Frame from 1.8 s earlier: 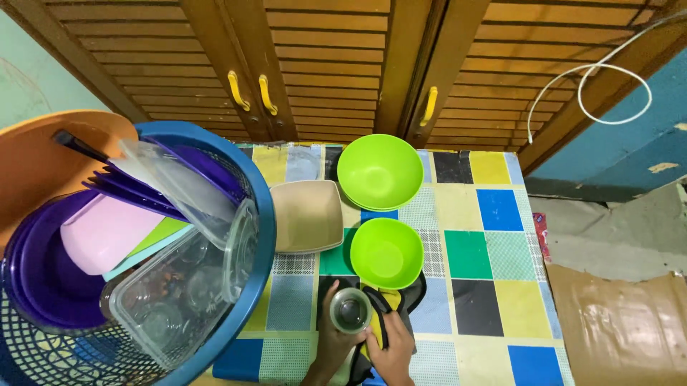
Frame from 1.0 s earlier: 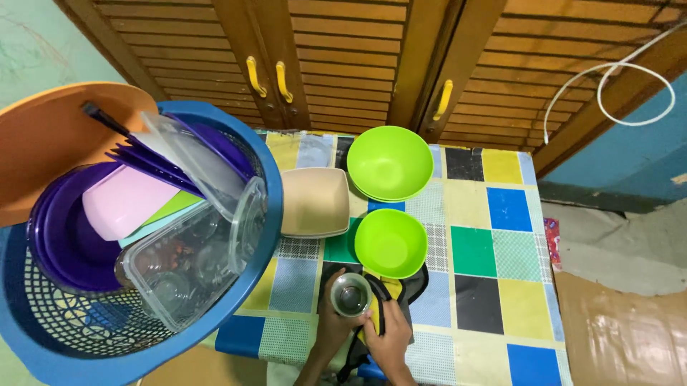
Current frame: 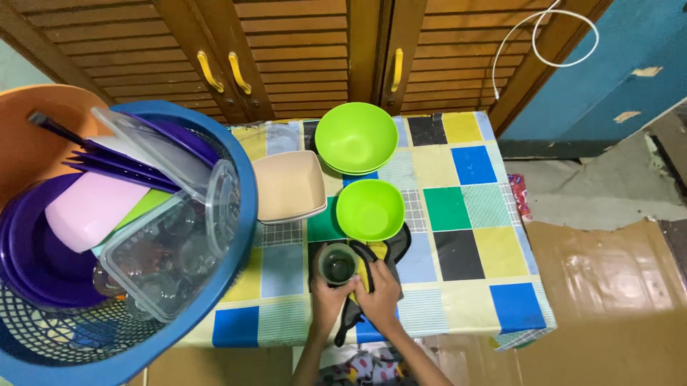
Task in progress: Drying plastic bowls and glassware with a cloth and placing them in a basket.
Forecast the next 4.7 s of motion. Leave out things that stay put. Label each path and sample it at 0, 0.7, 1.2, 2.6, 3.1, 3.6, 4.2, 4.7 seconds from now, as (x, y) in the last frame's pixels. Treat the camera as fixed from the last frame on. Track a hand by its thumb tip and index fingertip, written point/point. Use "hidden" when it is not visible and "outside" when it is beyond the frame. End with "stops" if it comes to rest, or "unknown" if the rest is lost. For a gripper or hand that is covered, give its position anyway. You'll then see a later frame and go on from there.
left hand: (357, 276)/(328, 247) (359, 277)/(332, 249) (358, 276)/(331, 247) (296, 263)/(299, 250) (297, 261)/(303, 254) (339, 259)/(348, 254) (344, 247)/(353, 240) (333, 243)/(343, 238)

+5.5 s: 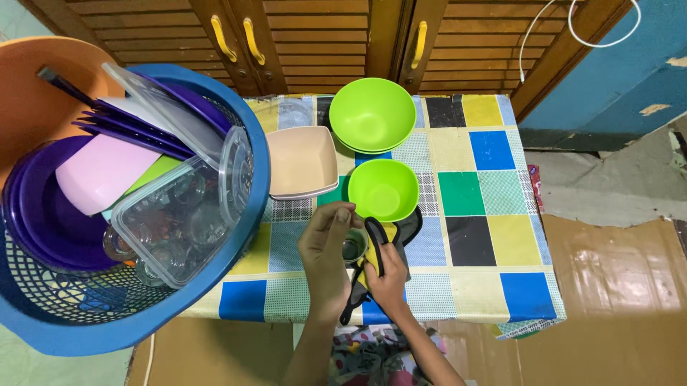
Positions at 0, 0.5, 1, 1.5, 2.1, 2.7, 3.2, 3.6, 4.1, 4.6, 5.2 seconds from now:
left hand: (345, 215)/(353, 211) (314, 240)/(318, 236) (325, 254)/(325, 249) (329, 254)/(327, 250) (331, 254)/(328, 250) (330, 254)/(328, 250) (331, 254)/(329, 248) (331, 253)/(330, 249) (324, 255)/(326, 254) (324, 253)/(326, 261) (323, 253)/(324, 264)

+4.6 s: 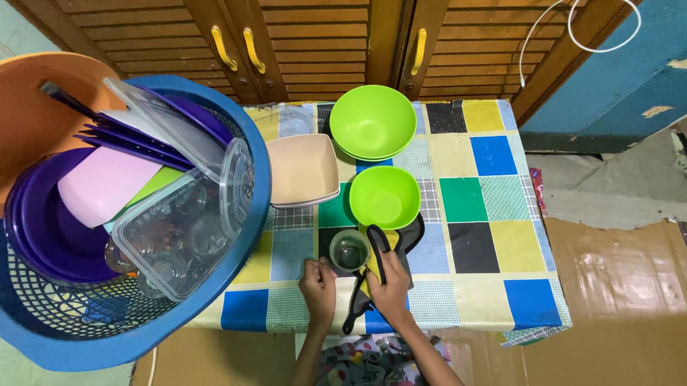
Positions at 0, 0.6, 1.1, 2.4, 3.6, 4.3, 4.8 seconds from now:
clear drinking glass: (349, 251) (349, 251) (349, 251) (349, 251) (349, 251) (349, 263) (348, 270)
left hand: (324, 260)/(326, 268) (323, 260)/(324, 271) (324, 260)/(325, 272) (325, 259)/(324, 271) (321, 239)/(320, 227) (340, 261)/(316, 236) (337, 267)/(320, 242)
right hand: (372, 271)/(375, 250) (372, 271)/(374, 253) (373, 272)/(375, 255) (372, 274)/(374, 259) stops

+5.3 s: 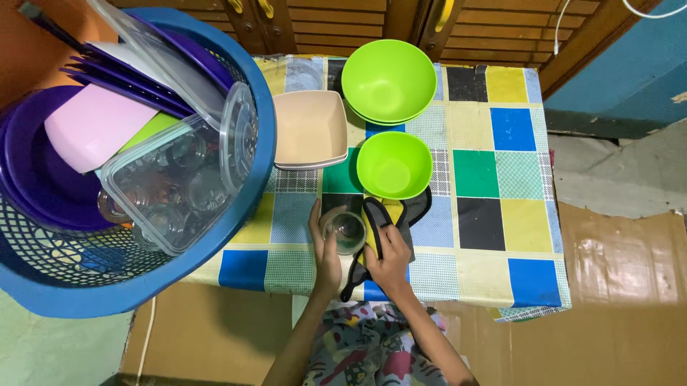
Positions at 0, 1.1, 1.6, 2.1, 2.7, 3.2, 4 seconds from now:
clear drinking glass: (345, 232) (365, 233) (361, 242) (352, 225) (352, 223) (352, 228) (355, 219)
left hand: (330, 226)/(317, 202) (344, 219)/(347, 190) (340, 233)/(356, 215) (332, 226)/(322, 200) (318, 253)/(300, 227) (331, 234)/(325, 207) (350, 235)/(325, 219)
right hand: (369, 244)/(375, 229) (383, 243)/(385, 228) (381, 245)/(381, 230) (373, 242)/(374, 227) stops

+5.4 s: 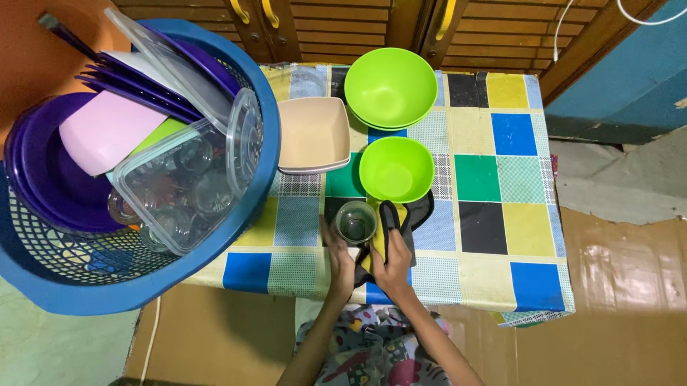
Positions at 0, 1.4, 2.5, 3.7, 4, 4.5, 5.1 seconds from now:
clear drinking glass: (355, 223) (359, 221) (352, 219) (369, 214) (353, 215) (366, 217) (361, 219)
left hand: (341, 241)/(321, 217) (325, 242)/(326, 221) (320, 241)/(303, 222) (337, 243)/(320, 220) (329, 242)/(308, 221) stops
right hand: (374, 248)/(379, 237) (376, 247)/(380, 239) (375, 252)/(379, 223) (379, 244)/(387, 231) (369, 245)/(377, 228) (375, 245)/(389, 213) (373, 248)/(389, 212)

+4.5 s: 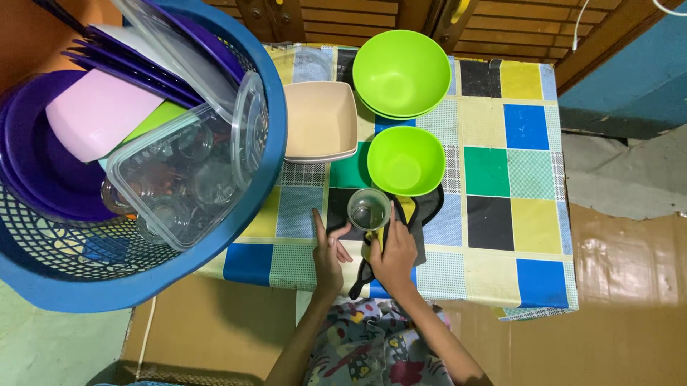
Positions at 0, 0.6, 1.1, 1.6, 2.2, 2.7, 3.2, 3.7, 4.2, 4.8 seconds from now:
clear drinking glass: (368, 210) (363, 211) (350, 203) (353, 198) (358, 186) (355, 185) (355, 185) (354, 188) (362, 205) (512, 146)
yellow and dark gray cloth: (404, 220) (402, 221) (397, 217) (394, 222) (394, 218) (396, 212) (409, 209) (409, 209) (417, 208) (417, 208)
left hand: (330, 235)/(313, 212) (326, 235)/(310, 211) (323, 234)/(308, 211) (337, 234)/(323, 207) (337, 232)/(327, 207) (336, 233)/(328, 208) (339, 232)/(325, 207) (356, 214)/(319, 182) (373, 223)/(331, 175) (528, 175)/(491, 97)
right hand: (376, 239)/(392, 207) (375, 242)/(392, 206) (363, 238)/(368, 221) (376, 245)/(374, 220) (371, 236)/(375, 208) (363, 228)/(370, 212) (383, 211)/(388, 202) (358, 215)/(380, 183) (367, 227)/(383, 191) (506, 170)/(534, 148)

